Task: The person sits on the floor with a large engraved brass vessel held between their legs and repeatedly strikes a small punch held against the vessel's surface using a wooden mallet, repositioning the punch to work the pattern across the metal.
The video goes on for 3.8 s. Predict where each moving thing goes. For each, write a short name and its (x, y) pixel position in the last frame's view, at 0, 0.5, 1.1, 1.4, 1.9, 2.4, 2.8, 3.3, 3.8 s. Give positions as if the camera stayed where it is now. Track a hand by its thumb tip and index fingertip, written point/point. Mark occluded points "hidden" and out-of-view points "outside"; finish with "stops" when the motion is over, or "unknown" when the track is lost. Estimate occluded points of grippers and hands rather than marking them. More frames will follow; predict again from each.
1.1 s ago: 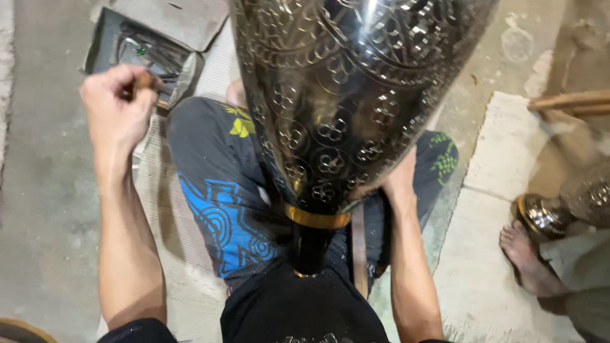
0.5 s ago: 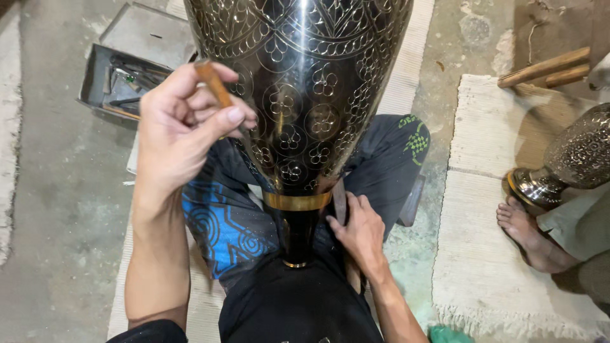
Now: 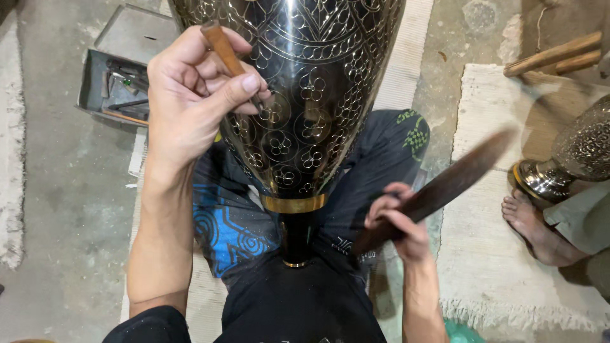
small punch with orange-brown handle: (234, 65) (195, 96) (200, 121) (225, 121) (242, 86) (273, 25) (348, 28) (349, 26) (356, 42)
long flat wooden mallet: (437, 192) (425, 173) (416, 188) (399, 200) (427, 186) (401, 198) (420, 153) (415, 122) (466, 112)
left hand: (255, 76)/(244, 50) (217, 104)/(201, 79) (222, 128)/(206, 100) (246, 131)/(232, 104) (266, 96)/(249, 68) (289, 51)/(280, 3) (335, 52)/(352, 3) (335, 56)/outside (340, 67)/(374, 19)
right hand: (390, 214)/(389, 198) (384, 205)/(396, 187) (381, 214)/(393, 198) (375, 210)/(389, 190) (382, 203)/(392, 185) (369, 208)/(372, 200) (384, 182)/(395, 178) (408, 143)/(427, 117) (438, 121)/(464, 109)

